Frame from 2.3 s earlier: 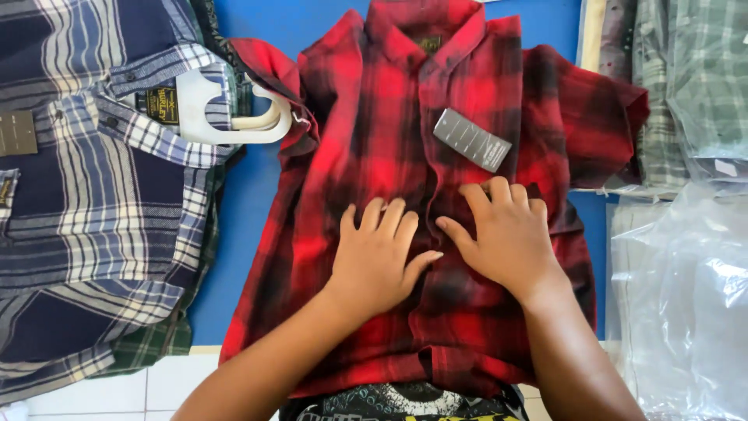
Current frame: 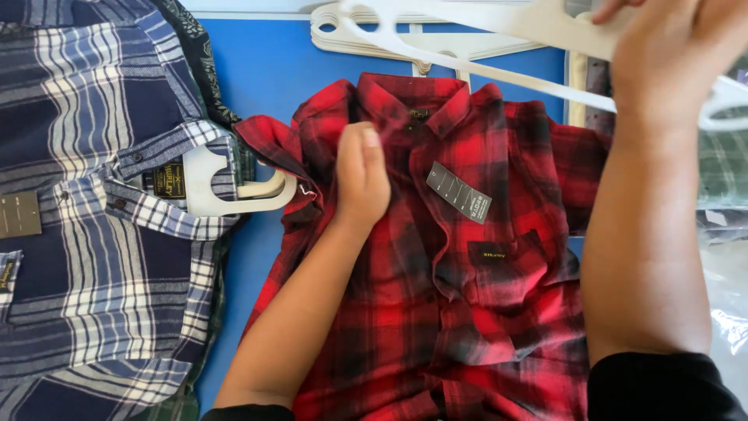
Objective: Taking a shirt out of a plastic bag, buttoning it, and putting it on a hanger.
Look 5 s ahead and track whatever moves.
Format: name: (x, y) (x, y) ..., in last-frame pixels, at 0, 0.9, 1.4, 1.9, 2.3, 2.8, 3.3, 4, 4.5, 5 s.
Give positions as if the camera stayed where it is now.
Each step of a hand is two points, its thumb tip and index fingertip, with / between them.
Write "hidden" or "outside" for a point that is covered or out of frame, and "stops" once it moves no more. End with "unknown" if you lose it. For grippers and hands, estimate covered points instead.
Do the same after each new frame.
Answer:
red and black plaid shirt: (421, 263) (412, 274) (414, 280) (423, 278) (426, 281) (425, 282) (437, 280) (435, 281) (431, 273) (436, 261)
white plastic hanger: hidden (516, 131) (494, 109) (480, 147) (436, 163) (411, 166) (414, 132) (492, 135) (505, 115) (492, 103)
left hand: (366, 136)/(376, 141) (469, 190)/(451, 193) (497, 217)/(482, 213) (433, 149)/(391, 115) (373, 167)/(344, 160) (356, 163)/(314, 164) (355, 134)/(294, 150) (398, 135)/(380, 128) (386, 146)/(360, 145) (375, 133)/(342, 132)

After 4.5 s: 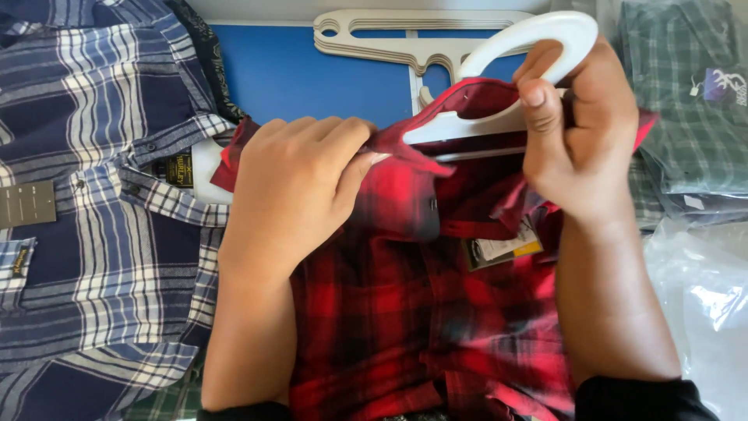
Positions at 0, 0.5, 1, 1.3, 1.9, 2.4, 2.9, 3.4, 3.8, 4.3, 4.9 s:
red and black plaid shirt: (427, 269) (431, 259) (429, 253) (431, 228) (409, 238) (411, 247) (416, 250) (418, 254) (417, 250) (419, 242) (419, 238)
white plastic hanger: (497, 120) (485, 109) (481, 98) (455, 34) (423, 115) stops
left hand: (385, 147)/(360, 147) (374, 136)/(343, 134) (354, 113)/(321, 115) (337, 76)/(325, 62) (391, 171)/(375, 134) (406, 198)/(399, 186) (412, 216)/(405, 192) (405, 317)/(408, 308) (425, 332)/(421, 317) stops
right hand: (548, 83)/(534, 79) (541, 118)/(552, 106) (572, 118)/(610, 109) (544, 37)/(582, 51) (483, 58)/(513, 45) (422, 253)/(426, 237) (430, 267)/(432, 239) (422, 327)/(436, 325) (443, 321)/(436, 320) (439, 327)/(431, 327) (433, 332)/(432, 325)

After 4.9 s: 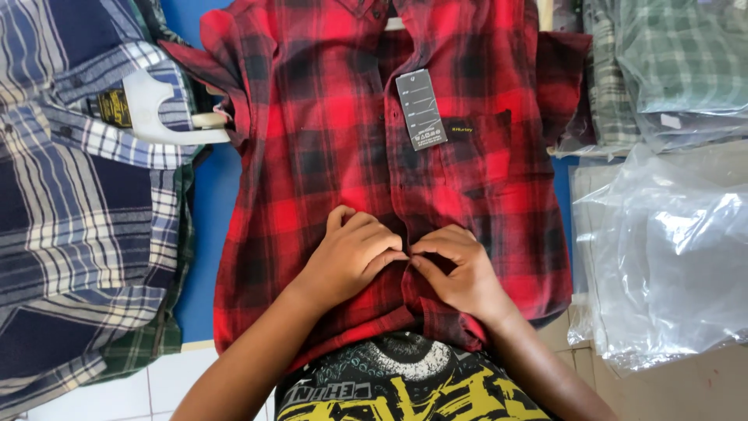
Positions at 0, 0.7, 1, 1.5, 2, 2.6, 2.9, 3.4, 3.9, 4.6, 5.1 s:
red and black plaid shirt: (395, 158) (391, 162) (392, 161) (393, 163) (392, 162) (400, 162) (400, 160) (399, 169) (391, 172) stops
left hand: (402, 255)/(400, 247) (397, 255)/(402, 240) (395, 259)/(394, 246) (398, 261)/(392, 259) (414, 263)/(401, 259) (403, 261)/(394, 272) (407, 262)/(404, 259) (400, 292)/(396, 247) (382, 217)/(372, 216) (384, 209)/(388, 197) (389, 202)/(392, 196)
right hand: (411, 258)/(410, 251) (406, 255)/(410, 255) (406, 259)/(411, 258) (411, 259)/(415, 258) (414, 260)/(416, 257) (413, 263)/(420, 264) (419, 252)/(417, 259) (411, 271)/(408, 267) (392, 212)/(412, 203) (402, 203)/(406, 192) (406, 198)/(406, 193)

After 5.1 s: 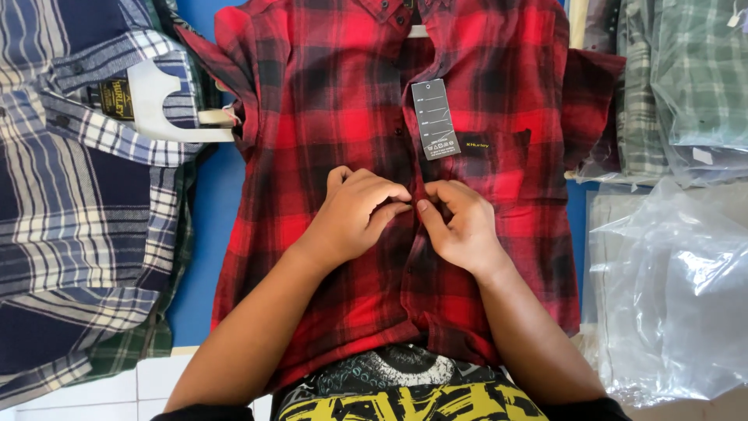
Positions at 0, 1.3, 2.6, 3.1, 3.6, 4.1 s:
left hand: (403, 205)/(406, 198) (407, 203)/(400, 199) (398, 202)/(398, 194) (399, 214)/(409, 166) (403, 231)/(398, 170) (393, 120)/(390, 112)
right hand: (420, 201)/(421, 197) (427, 204)/(418, 198) (414, 203)/(413, 196) (411, 208)/(411, 194) (420, 179)/(414, 164) (396, 147)/(404, 131)

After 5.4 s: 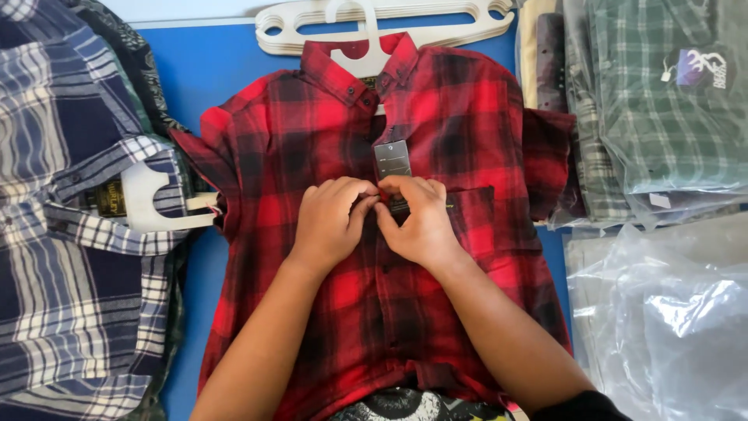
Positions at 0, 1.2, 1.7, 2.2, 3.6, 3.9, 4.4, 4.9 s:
left hand: (373, 198)/(373, 193) (374, 196)/(372, 192) (379, 196)/(372, 191) (371, 196)/(370, 192) (369, 201)/(365, 181) (364, 195)/(363, 173) (364, 206)/(367, 156) (369, 215)/(367, 170)
right hand: (382, 207)/(381, 188) (397, 202)/(392, 187) (383, 203)/(387, 189) (383, 203)/(388, 193) (388, 210)/(379, 203) (377, 211)/(380, 200) (378, 206)/(381, 194) (377, 219)/(382, 182)

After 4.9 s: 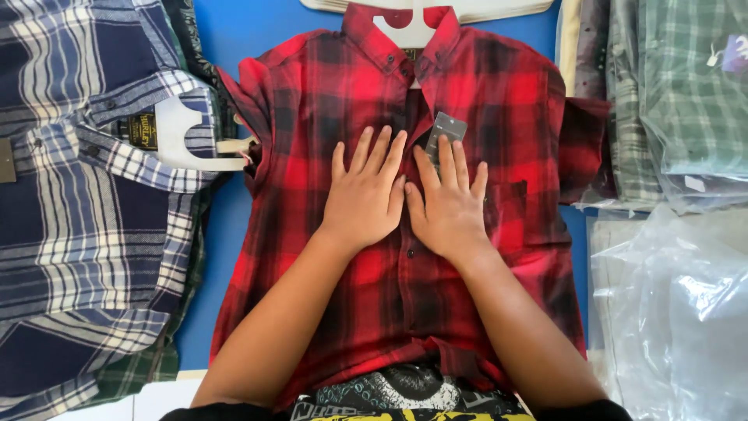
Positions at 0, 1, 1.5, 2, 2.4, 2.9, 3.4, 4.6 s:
left hand: (401, 181)/(404, 134) (406, 120)/(404, 110) (412, 111)/(415, 103) (413, 109)/(417, 107) (414, 111)/(412, 106) (411, 114)/(410, 111) (415, 117)/(414, 114) (408, 120)/(407, 107)
right hand: (408, 187)/(417, 150) (438, 114)/(445, 110) (428, 118)/(427, 112) (419, 122)/(419, 120) (422, 125)/(422, 116) (425, 123)/(422, 120) (414, 130)/(419, 121) (414, 124)/(419, 115)

